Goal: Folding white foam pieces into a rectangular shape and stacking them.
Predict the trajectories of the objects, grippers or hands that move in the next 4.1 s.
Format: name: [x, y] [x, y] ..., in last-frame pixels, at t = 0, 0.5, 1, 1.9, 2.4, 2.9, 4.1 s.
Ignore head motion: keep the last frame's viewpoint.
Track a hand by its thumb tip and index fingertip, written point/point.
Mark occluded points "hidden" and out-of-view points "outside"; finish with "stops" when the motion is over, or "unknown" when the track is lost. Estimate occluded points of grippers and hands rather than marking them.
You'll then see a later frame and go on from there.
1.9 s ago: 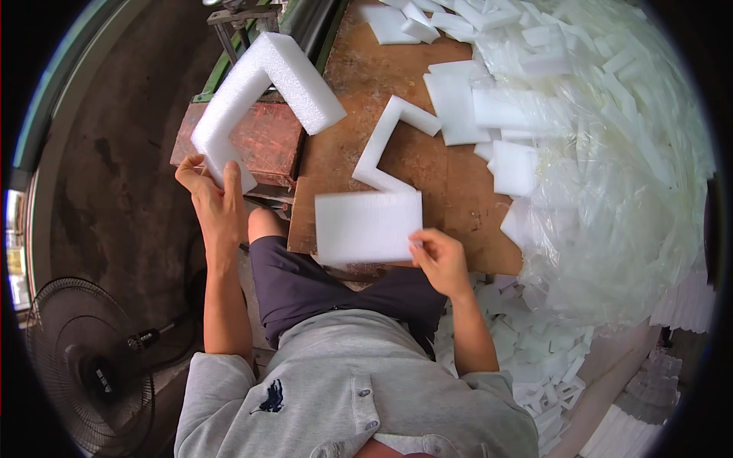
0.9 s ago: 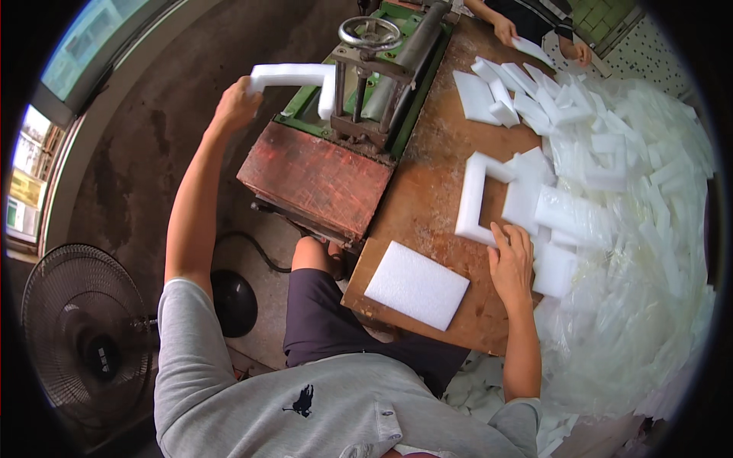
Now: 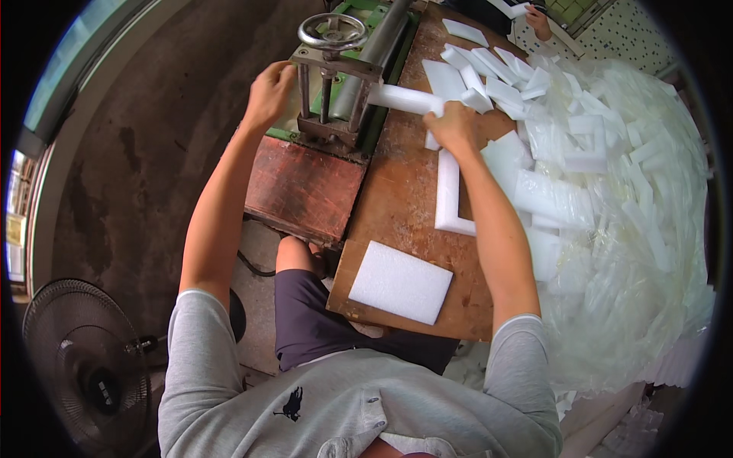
U-shaped white foam piece: [407, 100] [432, 244] [419, 255] [417, 256] [426, 258] hidden hidden
rectangular white foam sheet: [400, 283] [400, 283] [400, 283] [399, 282] [414, 288] hidden hidden
U-shaped white foam piece: [447, 189] [447, 189] [447, 189] [447, 189] [447, 189] [447, 189] [243, 122]
rectangular white foam sheet: [543, 254] [543, 254] [543, 254] [543, 254] [543, 254] [543, 254] [406, 249]
left hand: [291, 68]/[291, 68] [387, 244]/[378, 220] [377, 252]/[370, 230] [377, 253]/[369, 230] [410, 300]/[427, 252] [474, 239]/[472, 205] [203, 157]/[195, 150]
right hand: [426, 111]/[440, 112] [457, 275]/[467, 273] [446, 285]/[456, 283] [440, 286]/[453, 294] [442, 275]/[450, 282] [575, 360]/[567, 311] [408, 276]/[417, 235]

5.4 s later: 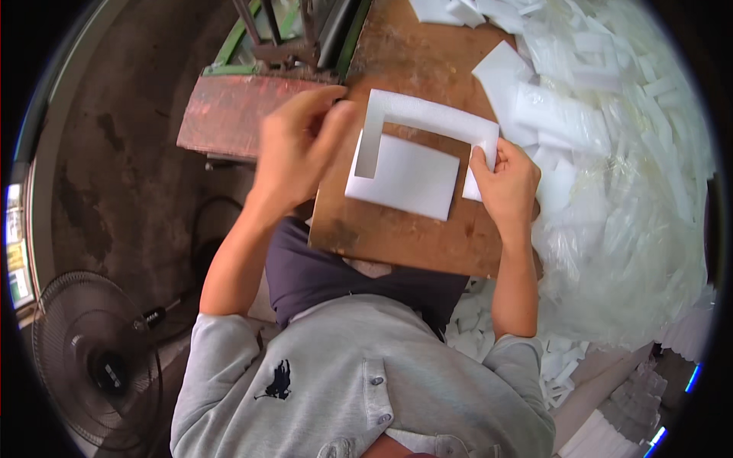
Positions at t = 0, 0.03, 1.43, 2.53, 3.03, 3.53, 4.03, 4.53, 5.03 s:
U-shaped white foam piece: [433, 116] [434, 123] [416, 141] hidden hidden hidden hidden hidden hidden
rectangular white foam sheet: [505, 112] [505, 112] [505, 112] [505, 112] [501, 132] [399, 176] [393, 178] stops
U-shaped white foam piece: [607, 63] [607, 63] [607, 63] [607, 63] [611, 63] [614, 47] [356, 137] [185, 45] [272, 26]
left hand: [334, 100]/[329, 86] [364, 121]/[355, 101] [367, 149]/[353, 126] [503, 127]/[499, 75] [476, 123]/[465, 106] [360, 193]/[338, 172] [302, 155]/[274, 118] [153, 75]/[148, 78] [238, 27]/[233, 21]
right hand: [476, 140]/[486, 143] [474, 156]/[484, 157] [450, 162]/[464, 172] [645, 332]/[655, 301] [576, 63]/[609, 77] [595, 72]/[592, 84] [400, 206]/[408, 171] [404, 159]/[398, 138] [377, 55]/[380, 64]

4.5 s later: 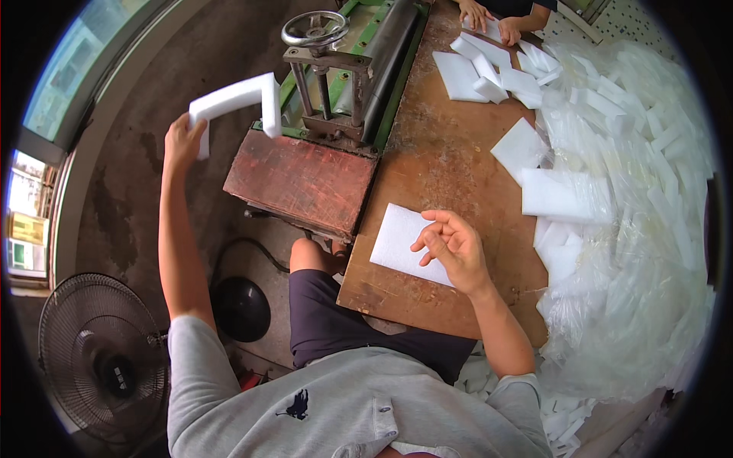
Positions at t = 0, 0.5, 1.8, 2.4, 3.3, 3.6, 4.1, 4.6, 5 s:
rectangular white foam sheet: [410, 243] [410, 243] [410, 243] [420, 250] [433, 261] hidden hidden hidden hidden
U-shaped white foam piece: [234, 95] [312, 88] [437, 221] [432, 220] [455, 234] hidden hidden hidden hidden
rectangular white foam sheet: [566, 196] [566, 196] [566, 196] [566, 196] [566, 196] [566, 196] [484, 227] [428, 259] [428, 252]
U-shaped white foam piece: hidden hidden hidden hidden hidden hidden [659, 171] [665, 189] [491, 203]
left hand: [202, 117]/[196, 118] [281, 84]/[276, 77] [395, 212]/[383, 197] [392, 213]/[382, 199] [440, 247]/[449, 186] [493, 191]/[484, 178] [436, 223]/[435, 192] [397, 274]/[407, 240] [412, 253]/[393, 206]
right hand: [425, 233]/[421, 213] [406, 132]/[408, 140] [468, 240]/[479, 248] [462, 240]/[474, 246] [474, 251]/[485, 259] [639, 343]/[635, 318] [657, 209]/[673, 185] [656, 215]/[659, 196] [527, 267]/[512, 250]

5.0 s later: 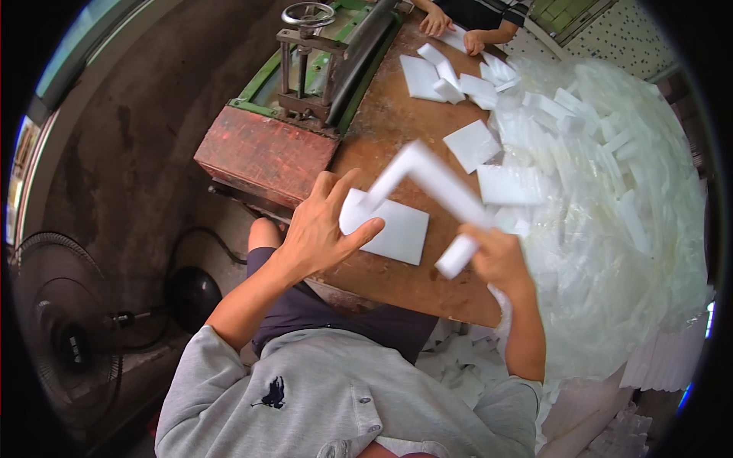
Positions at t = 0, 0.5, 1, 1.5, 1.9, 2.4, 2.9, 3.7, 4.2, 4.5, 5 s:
U-shaped white foam piece: [444, 183] [214, 78] [301, 71] [403, 103] [406, 189] [396, 199] [391, 201] [402, 207] hidden hidden hidden
rectangular white foam sheet: [512, 184] [512, 184] [512, 184] [512, 184] [512, 184] [512, 184] [512, 184] [512, 184] [512, 184] [504, 189] [386, 219]
U-shaped white foam piece: hidden hidden hidden hidden hidden hidden hidden [632, 219] [632, 219] [632, 219] [620, 197]
left hand: [370, 217]/[354, 174] [181, 104]/[176, 102] [271, 69]/[267, 62] [253, 57]/[260, 59] [365, 187]/[356, 169] [356, 198]/[348, 179] [352, 202]/[346, 183] [391, 265]/[414, 209] [456, 185]/[456, 179] [469, 187]/[469, 188] [334, 234]/[331, 201]
right hand: [478, 243]/[463, 225] [390, 223]/[383, 182] [390, 133]/[394, 124] [428, 122]/[436, 128] [433, 224]/[438, 222] [425, 229]/[433, 231] [420, 230]/[429, 232] [414, 230]/[421, 234] [622, 375]/[636, 336] [630, 229]/[643, 216] [628, 221]/[637, 209]

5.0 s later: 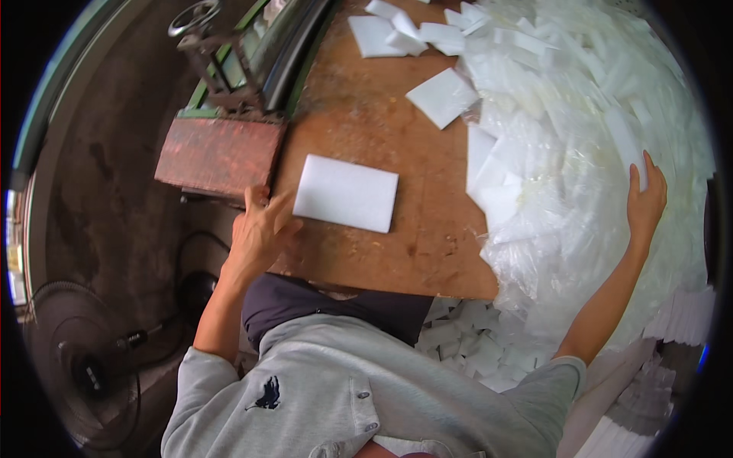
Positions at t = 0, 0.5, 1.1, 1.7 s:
U-shaped white foam piece: [623, 137] [280, 165] [212, 62] [321, 65]
left hand: [294, 224]/[285, 190] [228, 194]/[209, 163] [188, 79]/[183, 78] [221, 58]/[226, 69]
right hand: [636, 166]/[644, 152] [378, 196]/[360, 189] [342, 156]/[346, 146] [338, 73]/[357, 77]

